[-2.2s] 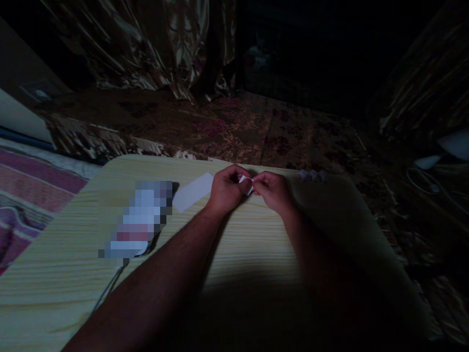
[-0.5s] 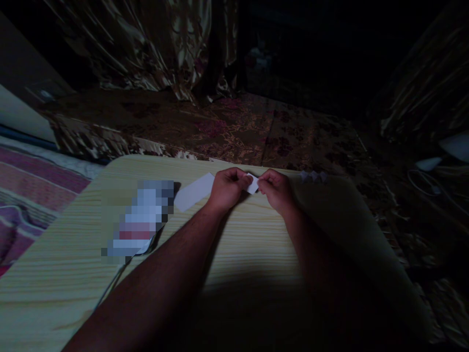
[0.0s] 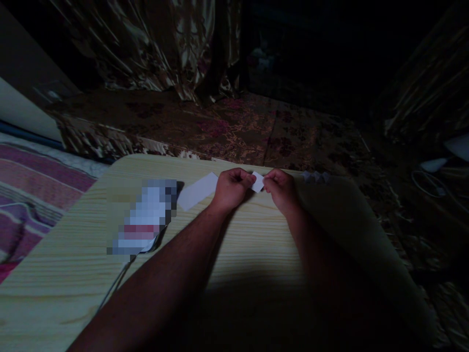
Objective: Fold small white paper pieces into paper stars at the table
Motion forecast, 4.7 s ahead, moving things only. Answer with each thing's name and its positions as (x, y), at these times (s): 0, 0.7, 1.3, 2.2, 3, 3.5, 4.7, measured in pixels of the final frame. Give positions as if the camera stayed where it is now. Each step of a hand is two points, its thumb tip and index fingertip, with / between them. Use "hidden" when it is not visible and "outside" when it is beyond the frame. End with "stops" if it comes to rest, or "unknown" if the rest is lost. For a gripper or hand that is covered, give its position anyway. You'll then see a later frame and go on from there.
left hand: (256, 177)/(251, 182) (254, 177)/(251, 183) (251, 175)/(247, 177) (256, 181)/(251, 181) (260, 184)/(255, 180) (260, 188)/(258, 183) (259, 188)/(259, 176)

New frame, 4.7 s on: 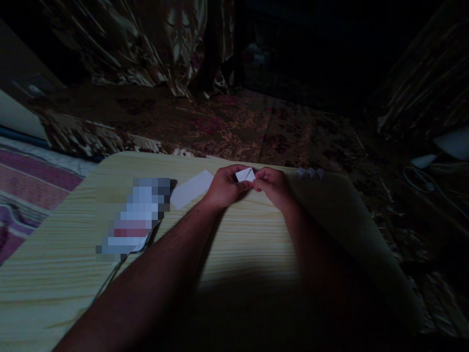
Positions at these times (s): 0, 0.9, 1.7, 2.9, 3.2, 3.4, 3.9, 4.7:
left hand: (254, 185)/(253, 173) (252, 182)/(249, 176) (255, 189)/(257, 174) (257, 190)/(258, 175) (255, 187)/(255, 173) (256, 180)/(254, 174) (247, 172)/(243, 169) (249, 178)/(250, 171)
right hand: (254, 183)/(256, 181) (253, 182)/(254, 179) (254, 181)/(256, 180) (257, 177)/(257, 179) (256, 174)/(255, 177) (255, 176)/(255, 175) (248, 181)/(250, 170) (262, 166)/(260, 174)

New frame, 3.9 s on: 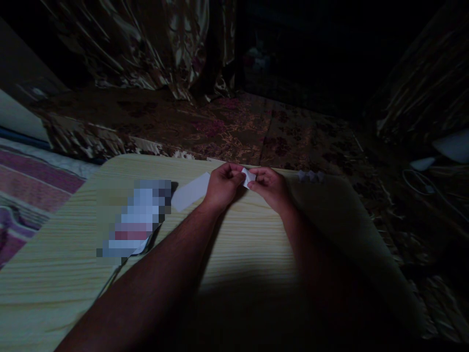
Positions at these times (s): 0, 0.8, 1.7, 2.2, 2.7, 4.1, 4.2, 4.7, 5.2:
left hand: (247, 175)/(244, 171) (250, 180)/(251, 173) (249, 176)/(245, 175) (251, 177)/(247, 173) (250, 176)/(249, 175) (253, 182)/(248, 174) (253, 183)/(248, 174) (253, 186)/(248, 178) (246, 177)/(241, 170)
right hand: (249, 183)/(250, 172) (262, 168)/(260, 176) (255, 178)/(256, 168) (257, 178)/(254, 174) (262, 181)/(257, 178) (251, 182)/(250, 176) (251, 181)/(252, 179) (253, 181)/(252, 182) (263, 172)/(263, 174)

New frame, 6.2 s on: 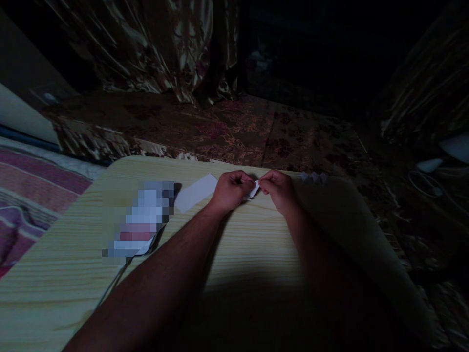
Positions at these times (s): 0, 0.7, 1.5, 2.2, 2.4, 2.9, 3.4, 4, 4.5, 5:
folded white origami paper: (254, 189) (255, 178) (257, 177) (258, 186) (258, 186) (256, 186) (256, 187) (253, 178) (253, 182) (255, 183)
left hand: (256, 183)/(253, 186) (256, 183)/(251, 183) (254, 179)/(252, 177) (262, 190)/(258, 172) (259, 186)/(256, 172) (255, 181)/(254, 172) (252, 177)/(252, 175) (245, 178)/(245, 168) (251, 181)/(253, 171) (249, 181)/(251, 175)
right hand: (260, 182)/(262, 184) (265, 174)/(267, 175) (264, 174)/(266, 176) (257, 180)/(259, 173) (256, 180)/(259, 174) (255, 180)/(260, 174) (256, 180)/(257, 174) (251, 186)/(254, 170) (257, 181)/(256, 171) (265, 177)/(263, 174)

